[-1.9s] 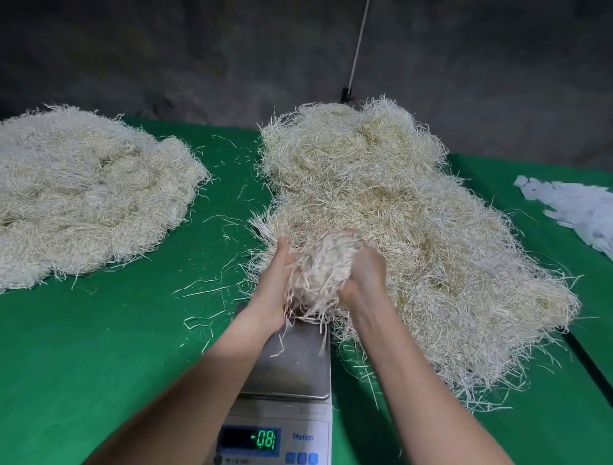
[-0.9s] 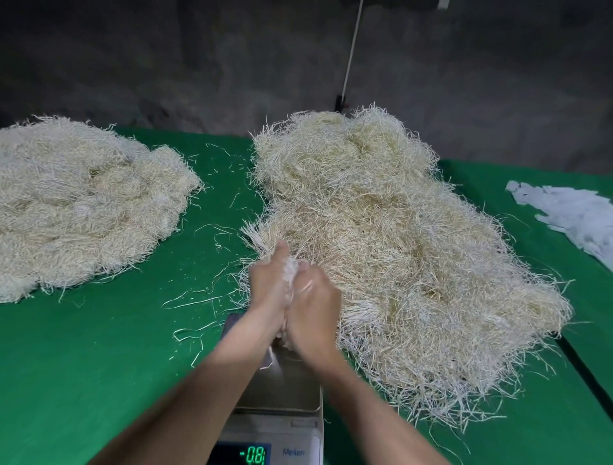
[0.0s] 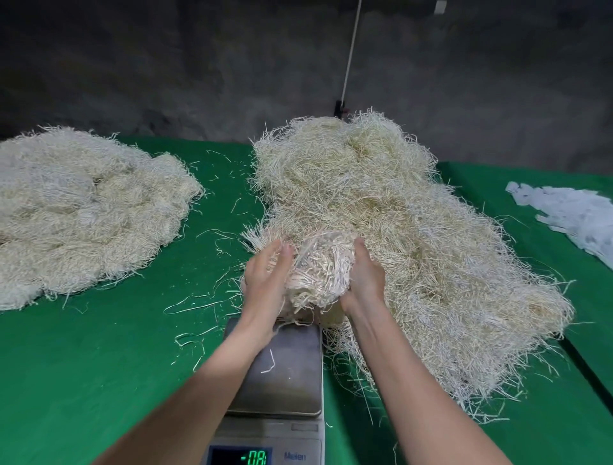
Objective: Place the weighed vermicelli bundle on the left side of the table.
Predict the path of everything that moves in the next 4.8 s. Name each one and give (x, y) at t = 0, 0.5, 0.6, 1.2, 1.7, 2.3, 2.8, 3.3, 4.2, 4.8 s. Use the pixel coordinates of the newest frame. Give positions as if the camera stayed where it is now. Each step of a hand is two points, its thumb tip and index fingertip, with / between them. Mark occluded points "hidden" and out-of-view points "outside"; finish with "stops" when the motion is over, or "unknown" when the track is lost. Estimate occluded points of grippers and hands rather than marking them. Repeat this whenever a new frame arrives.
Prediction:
pale vermicelli bundle: (317, 273) (311, 300) (292, 295) (296, 301) (314, 280) (315, 308) (305, 310) (315, 294) (293, 249) (289, 227)
left hand: (287, 243)/(286, 237) (293, 247)/(310, 274) (283, 241)/(299, 265) (276, 249)/(268, 250) (306, 250)/(317, 257) (303, 277)/(310, 292) (299, 262)/(302, 281) (307, 245)/(307, 269) (271, 227)/(271, 236) (258, 201)/(276, 200)
right hand: (350, 237)/(350, 253) (322, 258)/(308, 273) (307, 269)/(296, 293) (320, 282)/(326, 281) (339, 246)/(328, 255) (327, 266)/(319, 284) (315, 251)/(335, 214) (335, 256)/(322, 267) (314, 304)/(273, 323) (316, 306)/(279, 332)

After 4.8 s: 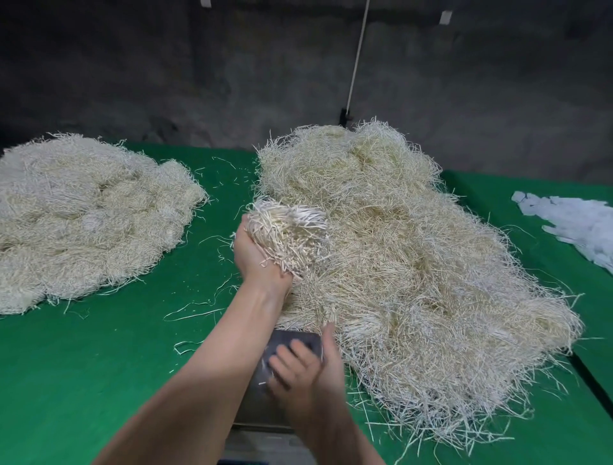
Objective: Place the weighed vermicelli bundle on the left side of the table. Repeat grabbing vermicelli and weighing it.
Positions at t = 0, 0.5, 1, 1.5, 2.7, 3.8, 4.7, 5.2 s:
pale vermicelli bundle: (289, 237) (314, 265) (295, 303) (299, 299) (181, 296) (128, 204) (130, 204) (162, 206)
left hand: (259, 211)/(277, 210) (280, 228)/(302, 241) (282, 242)/(302, 271) (282, 259)/(286, 284) (170, 291)/(174, 281) (132, 207)/(110, 195) (146, 221)/(145, 216) (228, 242)/(238, 239)
right hand: (316, 318)/(278, 343) (371, 240)/(332, 233) (308, 266)/(300, 289) (322, 279)/(328, 277) (221, 256)/(224, 264) (175, 273)/(186, 253) (186, 283)/(193, 277) (301, 280)/(302, 270)

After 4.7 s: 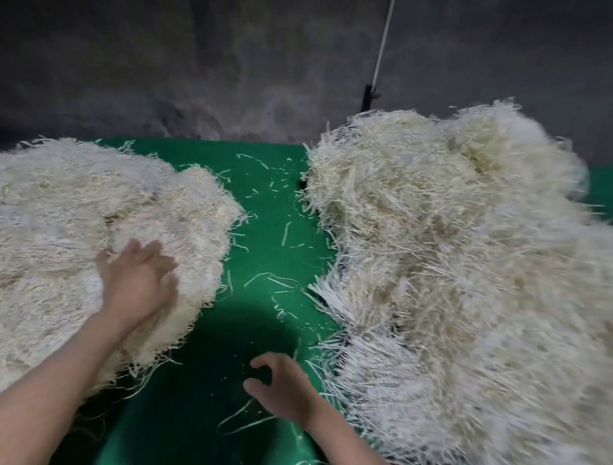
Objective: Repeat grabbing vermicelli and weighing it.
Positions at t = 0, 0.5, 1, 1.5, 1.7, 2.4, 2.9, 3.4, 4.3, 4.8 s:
pale vermicelli bundle: (153, 257) (230, 306) hidden hidden hidden hidden hidden hidden hidden hidden
left hand: (175, 272)/(172, 262) (340, 347)/(360, 342) (590, 406)/outside outside outside outside/(564, 320) outside/(561, 378) outside outside outside
right hand: (248, 378)/(252, 356) (489, 425)/(481, 397) outside outside outside outside outside outside outside outside

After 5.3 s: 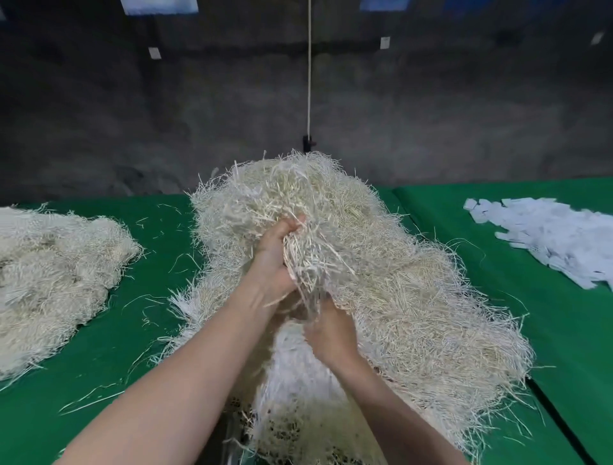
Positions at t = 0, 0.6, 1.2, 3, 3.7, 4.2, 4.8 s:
pale vermicelli bundle: (285, 225) (230, 223) (278, 266) (81, 237) (84, 389) (37, 379) outside
left hand: (305, 228)/(306, 228) (258, 231)/(255, 219) (279, 291)/(284, 260) (143, 238)/(148, 251) (110, 344)/(124, 300) (75, 328)/(138, 329) (142, 448)/(142, 385)
right hand: (309, 318)/(310, 305) (374, 326)/(368, 305) (290, 312)/(287, 310) (181, 334)/(174, 327) (155, 343)/(164, 337) (123, 347)/(114, 335) outside/(197, 388)

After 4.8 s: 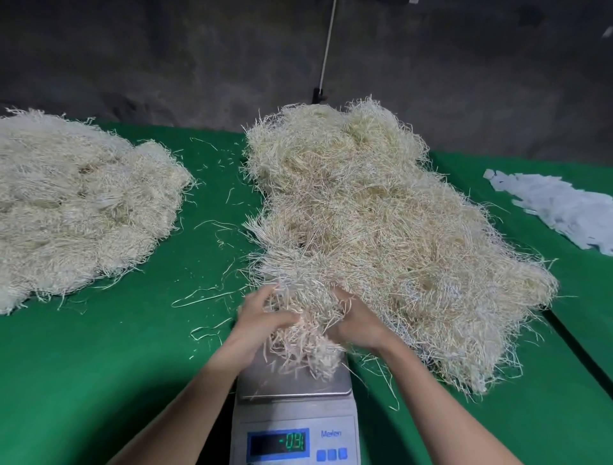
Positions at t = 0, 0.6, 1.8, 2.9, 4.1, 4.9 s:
pale vermicelli bundle: (305, 324) (303, 345) (306, 344) (294, 341) (332, 242) (335, 248)
left hand: (299, 318)/(275, 280) (278, 317)/(279, 304) (278, 279)/(285, 275) (291, 296)/(302, 297) (312, 193)/(324, 217) (318, 208)/(328, 232)
right hand: (327, 337)/(323, 284) (317, 333)/(312, 295) (368, 272)/(354, 252) (293, 362)/(303, 288) (314, 229)/(312, 209) (346, 246)/(336, 256)

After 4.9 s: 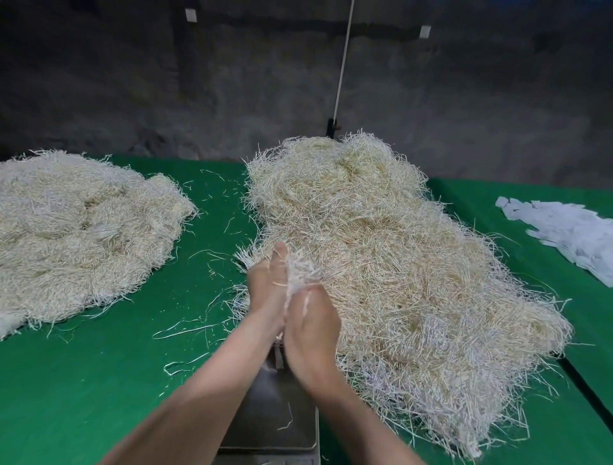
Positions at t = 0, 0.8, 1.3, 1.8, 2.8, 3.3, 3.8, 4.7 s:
pale vermicelli bundle: (295, 288) (330, 282) (295, 303) (300, 318) (293, 302) (303, 307) (306, 290) (298, 314)
left hand: (282, 246)/(292, 270) (307, 262)/(316, 263) (285, 236)/(295, 270) (298, 245)/(308, 259) (271, 261)/(259, 274) (289, 271)/(297, 264) (282, 265)/(310, 272) (305, 262)/(298, 266)
right hand: (308, 285)/(295, 296) (356, 236)/(351, 235) (308, 267)/(300, 293) (294, 254)/(313, 224) (311, 294)/(307, 273) (303, 273)/(329, 241) (330, 254)/(321, 257) (302, 257)/(307, 242)

